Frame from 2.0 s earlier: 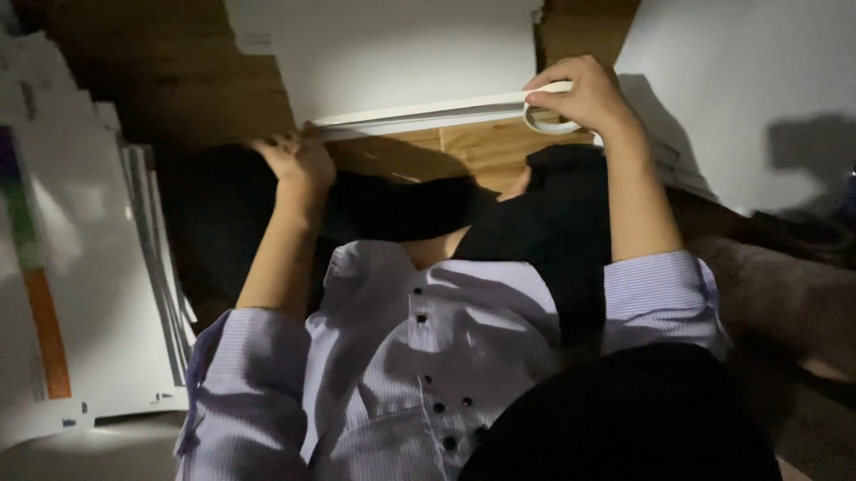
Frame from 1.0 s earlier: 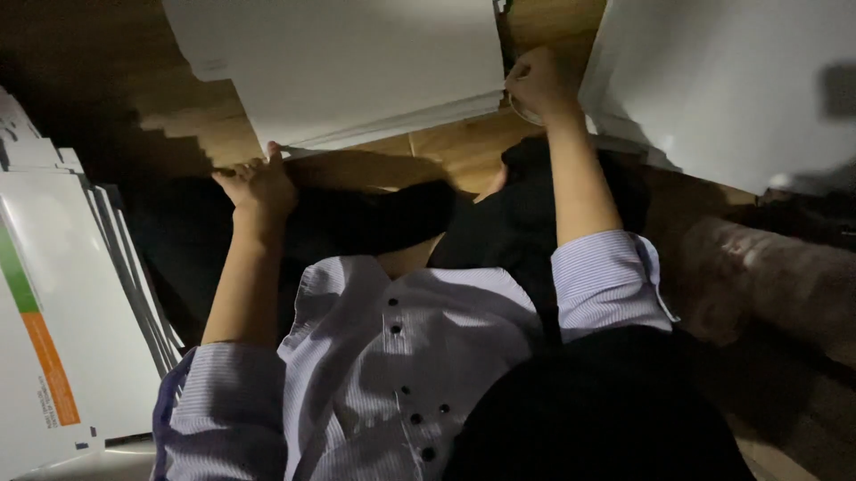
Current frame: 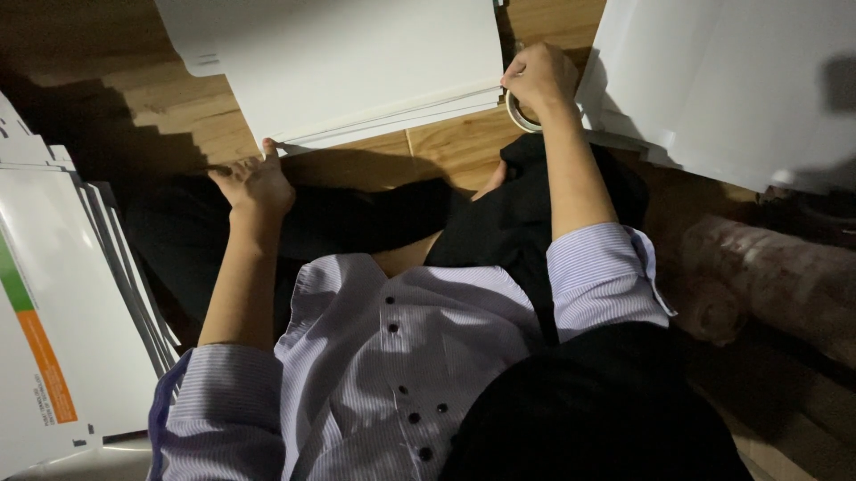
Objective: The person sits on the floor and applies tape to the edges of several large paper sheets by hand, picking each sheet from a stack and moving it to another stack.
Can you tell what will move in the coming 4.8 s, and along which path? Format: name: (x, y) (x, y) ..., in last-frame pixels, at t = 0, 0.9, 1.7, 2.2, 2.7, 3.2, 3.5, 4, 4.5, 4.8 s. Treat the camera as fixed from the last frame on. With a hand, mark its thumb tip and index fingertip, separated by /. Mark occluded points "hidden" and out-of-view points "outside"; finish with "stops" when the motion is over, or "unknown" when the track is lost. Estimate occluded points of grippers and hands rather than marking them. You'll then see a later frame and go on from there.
white tape roll: (527, 110) (518, 112) (514, 127) (502, 129) (527, 98) (527, 94) (525, 103) (540, 115) (556, 127) (510, 136)
large printed paper sheet: (350, 53) (350, 53) (350, 53) (350, 53) (350, 53) (350, 53) (350, 53) (350, 53) (350, 53) (322, 19)
left hand: (280, 179)/(267, 141) (409, 179)/(388, 116) (434, 174)/(431, 108) (464, 142)/(475, 100) (461, 152)/(462, 109) (467, 145)/(458, 109) (464, 138)/(461, 103) (461, 125)/(457, 93) (445, 206)/(452, 139) (262, 127)/(227, 129)
right hand: (502, 80)/(505, 83) (505, 81)/(504, 85) (495, 97)/(494, 97) (483, 101)/(484, 96) (482, 118)/(481, 106) (469, 116)/(477, 107) (473, 107)/(478, 104) (500, 78)/(506, 77) (574, 49)/(609, 46) (499, 72)/(501, 52)

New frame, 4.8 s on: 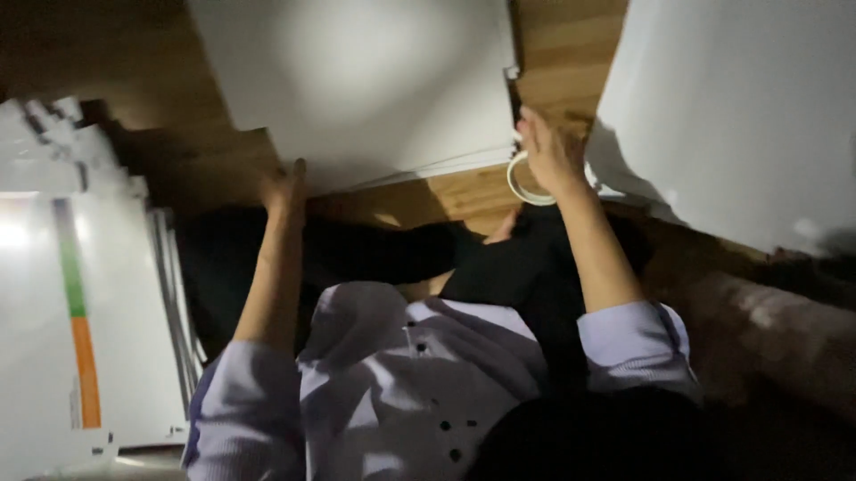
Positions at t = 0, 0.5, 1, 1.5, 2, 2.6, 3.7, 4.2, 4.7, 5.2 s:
white tape roll: (532, 178) (504, 182) (472, 186) (434, 192) (412, 209) (385, 219) (373, 221) (372, 222) (370, 208) (363, 212)
large printed paper sheet: (372, 73) (335, 71) (303, 88) outside (44, 317) (121, 339) stops
left hand: (307, 162)/(277, 163) (296, 158)/(291, 162) (267, 183)/(313, 197) outside (45, 424)/outside (312, 240)/(301, 230) (334, 225)/(325, 226) (335, 225)/(322, 227) (357, 193)/(343, 198) (349, 192)/(333, 197)
right hand: (524, 121)/(525, 105) (390, 193)/(381, 148) (386, 130)/(415, 190) (414, 149)/(421, 152) (393, 201)/(395, 198) (362, 196)/(362, 191) (358, 193)/(355, 194) (356, 194)/(353, 196) (363, 185)/(368, 192) (361, 195)/(352, 195)

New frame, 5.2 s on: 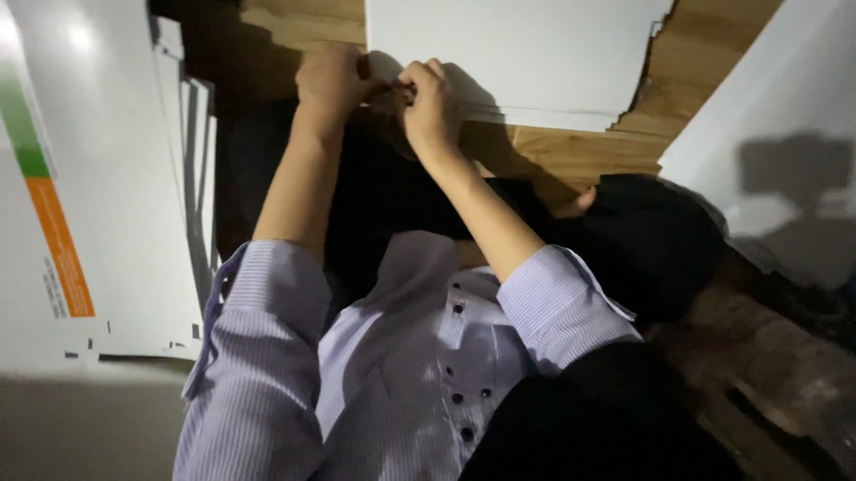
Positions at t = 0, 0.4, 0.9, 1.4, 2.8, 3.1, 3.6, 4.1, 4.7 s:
white tape roll: (407, 114) (525, 121) (694, 133) (662, 124) (633, 146) (635, 142) (613, 152) (617, 147) (631, 190)
left hand: (385, 81)/(362, 80) (376, 97)/(337, 75) (374, 87)/(347, 73) (370, 94)/(344, 82) (337, 84)/(334, 29) (501, 164)/(505, 98) (519, 127)/(529, 72) (547, 151)/(589, 113) (450, 23)/outside
right hand: (408, 90)/(399, 87) (409, 95)/(426, 78) (671, 116)/(677, 117) (649, 105)/(651, 110) (629, 108)/(631, 111) (634, 103)/(635, 106) (606, 108)/(611, 112) (604, 114)/(607, 109) (646, 98)/(640, 125)

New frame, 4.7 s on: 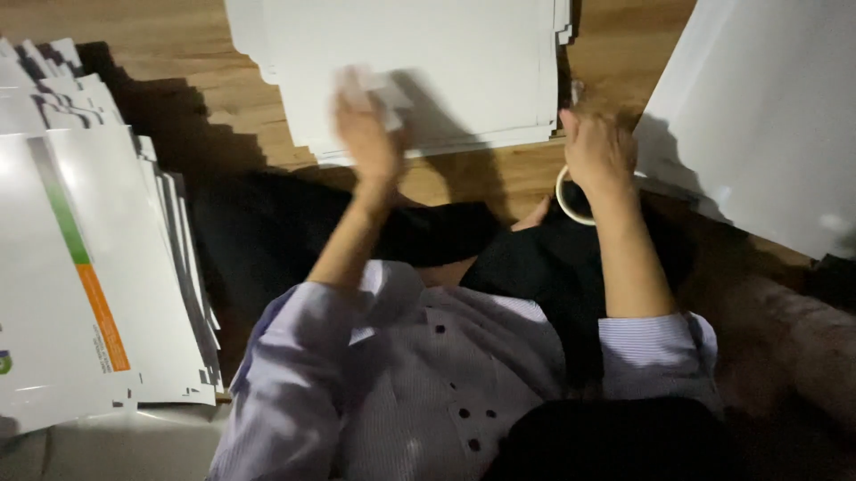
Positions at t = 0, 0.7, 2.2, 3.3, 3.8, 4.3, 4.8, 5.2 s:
white tape roll: (580, 195) hidden (389, 196) (382, 192) (376, 189) (369, 183) (450, 185) (586, 173)
large printed paper sheet: (408, 60) (358, 16) (120, 297) stops
left hand: (369, 91)/(344, 71) (293, 116)/(291, 113) (68, 362)/(31, 427) (277, 228)/(272, 209) (318, 176)/(319, 177) (356, 171)/(336, 169) (352, 175)/(338, 167) (354, 178)/(341, 173)
right hand: (565, 111)/(576, 135) (400, 182)/(408, 134) (362, 168)/(366, 169) (364, 170)/(367, 168) (359, 169)/(360, 167) (367, 172)/(360, 163) (418, 177)/(434, 177) (568, 171)/(566, 163)

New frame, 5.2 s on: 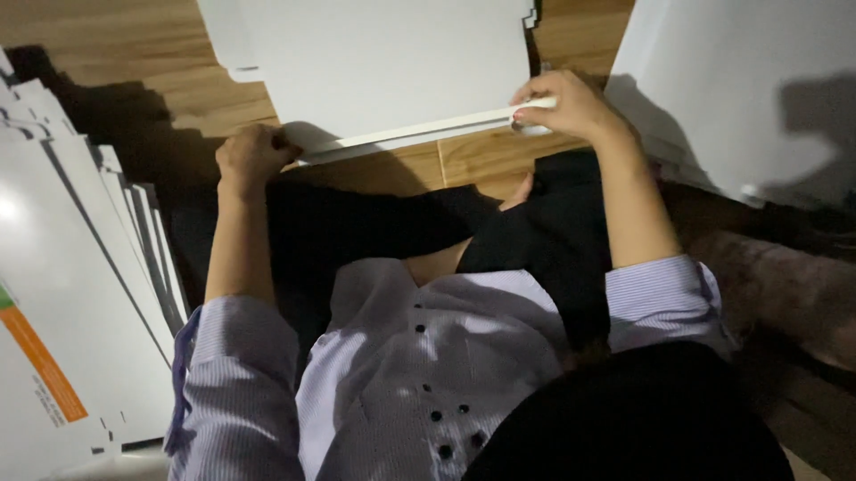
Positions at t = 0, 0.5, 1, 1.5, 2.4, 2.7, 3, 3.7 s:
white tape roll: (534, 116) (557, 118) (549, 131) (546, 133) (545, 130) (542, 135) (539, 142) (526, 147)
left hand: (299, 152)/(284, 148) (301, 154)/(286, 149) (300, 156)/(288, 149) (297, 156)/(282, 153) (392, 179)/(361, 122) (387, 164)/(326, 117) (462, 181)/(432, 120) (486, 159)/(496, 120)
right hand: (516, 116)/(514, 108) (533, 103)/(535, 105) (529, 105)/(530, 105) (525, 105)/(527, 104) (525, 99)/(526, 99) (520, 101)/(523, 103) (515, 107)/(516, 110) (506, 117)/(506, 113)

